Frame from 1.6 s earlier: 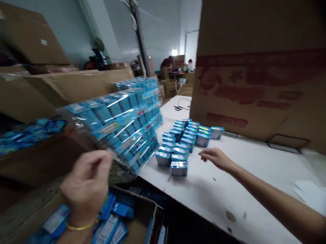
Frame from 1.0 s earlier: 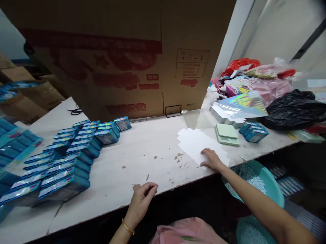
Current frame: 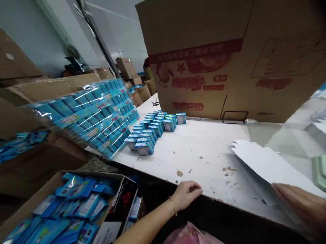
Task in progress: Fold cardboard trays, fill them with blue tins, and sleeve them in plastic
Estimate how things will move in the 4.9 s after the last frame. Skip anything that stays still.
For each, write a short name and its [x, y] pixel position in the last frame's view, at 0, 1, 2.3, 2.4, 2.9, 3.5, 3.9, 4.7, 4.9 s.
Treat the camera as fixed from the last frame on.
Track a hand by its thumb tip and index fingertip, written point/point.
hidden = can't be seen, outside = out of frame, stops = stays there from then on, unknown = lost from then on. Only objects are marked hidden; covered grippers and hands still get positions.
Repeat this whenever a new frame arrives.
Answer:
white and blue cardboard tray: [273, 171] [190, 164] [192, 161] [192, 161] [193, 156] [191, 156] [191, 158] [190, 161] [188, 162]
left hand: [203, 191]/[203, 190] [172, 182]/[178, 180] [191, 177]/[189, 180] [191, 179]/[189, 180] [191, 175]/[189, 179] [191, 177]/[190, 176] [189, 179]/[191, 178] [193, 180]/[191, 180] [175, 159]/[172, 151]
right hand: [283, 195]/[269, 189] [202, 189]/[194, 183] [194, 191]/[192, 180] [197, 202]/[192, 183] [200, 177]/[195, 170] [198, 177]/[193, 173] [200, 177]/[193, 171] [198, 180]/[197, 179] [190, 184]/[190, 182]

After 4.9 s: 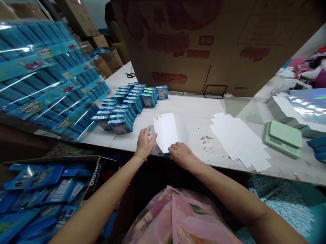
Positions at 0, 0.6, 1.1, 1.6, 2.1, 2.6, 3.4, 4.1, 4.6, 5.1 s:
white and blue cardboard tray: [169, 134] [169, 153] [175, 164] [175, 166] [175, 166] [173, 169] [175, 135] [173, 135] [189, 141] [185, 142]
left hand: [156, 135]/[153, 127] [157, 136]/[160, 131] [165, 140]/[165, 145] [167, 141]/[165, 138] [168, 135]/[166, 141] [166, 144]/[165, 142] [168, 151]/[172, 140] [171, 148]/[168, 148] [172, 145]/[176, 140] [180, 149]/[177, 147]
right hand: [172, 156]/[172, 153] [164, 177]/[166, 174] [181, 137]/[179, 136] [179, 139]/[174, 138] [175, 134]/[178, 142] [169, 144]/[167, 142] [192, 135]/[192, 135] [179, 147]/[180, 145] [187, 126]/[180, 125] [192, 151]/[191, 150]

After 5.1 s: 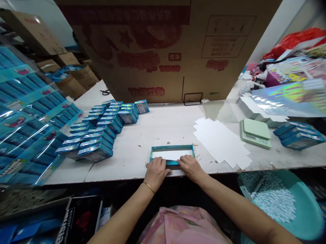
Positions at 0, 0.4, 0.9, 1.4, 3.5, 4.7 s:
white and blue cardboard tray: [172, 155] [170, 158] [164, 159] [153, 155] hidden [156, 153]
bunch of three blue tins: [128, 113] [128, 113] [128, 113] [124, 112] [149, 134] [149, 134]
single blue tin: [142, 106] [142, 106] [142, 106] [142, 106] [143, 108] [150, 145]
left hand: [167, 164]/[165, 163] [166, 165]/[162, 165] [150, 157]/[153, 157] [142, 163]/[137, 152] unknown
right hand: [180, 163]/[179, 163] [177, 164]/[180, 160] [163, 144]/[162, 145] [125, 124]/[126, 105] [143, 107]/[140, 102] [87, 159]/[83, 141]

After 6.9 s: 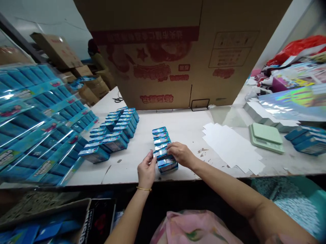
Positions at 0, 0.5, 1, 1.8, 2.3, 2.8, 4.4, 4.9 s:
white and blue cardboard tray: [165, 155] [165, 155] [165, 155] [168, 159] [171, 162] stops
pair of blue tins: [166, 161] [166, 157] [165, 160] [174, 168] stops
clear plastic sleeve: hidden hidden hidden [222, 114] [224, 115] [204, 112] [168, 143] [166, 144]
left hand: [156, 156]/[153, 151] [158, 150]/[156, 148] [155, 147]/[152, 138] unknown
right hand: [169, 152]/[167, 155] [174, 149]/[171, 152] [165, 164]/[162, 148] [226, 120]/[225, 121] [220, 118]/[222, 117] [209, 115]/[208, 118] [171, 149]/[171, 152] unknown

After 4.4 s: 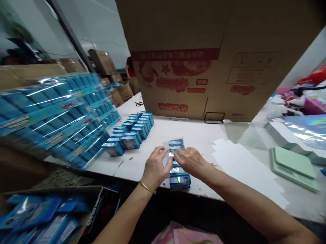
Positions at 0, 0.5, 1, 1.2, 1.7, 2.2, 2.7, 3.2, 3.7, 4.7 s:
clear plastic sleeve: [176, 150] [175, 151] [170, 134] [171, 105] [173, 133] [174, 137] [175, 138] [174, 138] [174, 136] [173, 171]
left hand: [172, 158]/[172, 150] [162, 160]/[162, 159] unknown

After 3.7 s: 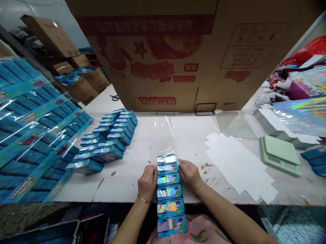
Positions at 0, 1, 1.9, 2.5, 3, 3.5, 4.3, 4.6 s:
white and blue cardboard tray: [170, 194] [170, 194] [166, 177] [165, 175] [163, 167] [150, 170] [141, 176] [27, 194]
bunch of three blue tins: [168, 169] [168, 169] [162, 155] [162, 154] [161, 148] [156, 151] [149, 157] [62, 150]
single blue tin: [169, 192] [169, 192] [166, 172] [165, 168] [163, 161] [144, 166] [131, 175] outside
pair of blue tins: [171, 217] [171, 217] [169, 191] [168, 186] [165, 178] [136, 182] [115, 194] outside
clear plastic sleeve: [164, 141] [167, 181] [164, 167] [164, 168] [164, 164] [149, 166] [140, 169] [28, 176]
left hand: [156, 169]/[156, 172] [155, 229]/[158, 229] [154, 192]/[157, 191] [156, 196]/[157, 194] [156, 196]/[157, 195] [125, 185]/[127, 187] [109, 186]/[111, 190] outside
right hand: [181, 168]/[178, 168] [193, 218]/[195, 222] [183, 177]/[183, 182] [169, 209]/[162, 205] [167, 199]/[163, 199] [159, 139]/[159, 134] [154, 140]/[158, 141] [80, 119]/[94, 119]

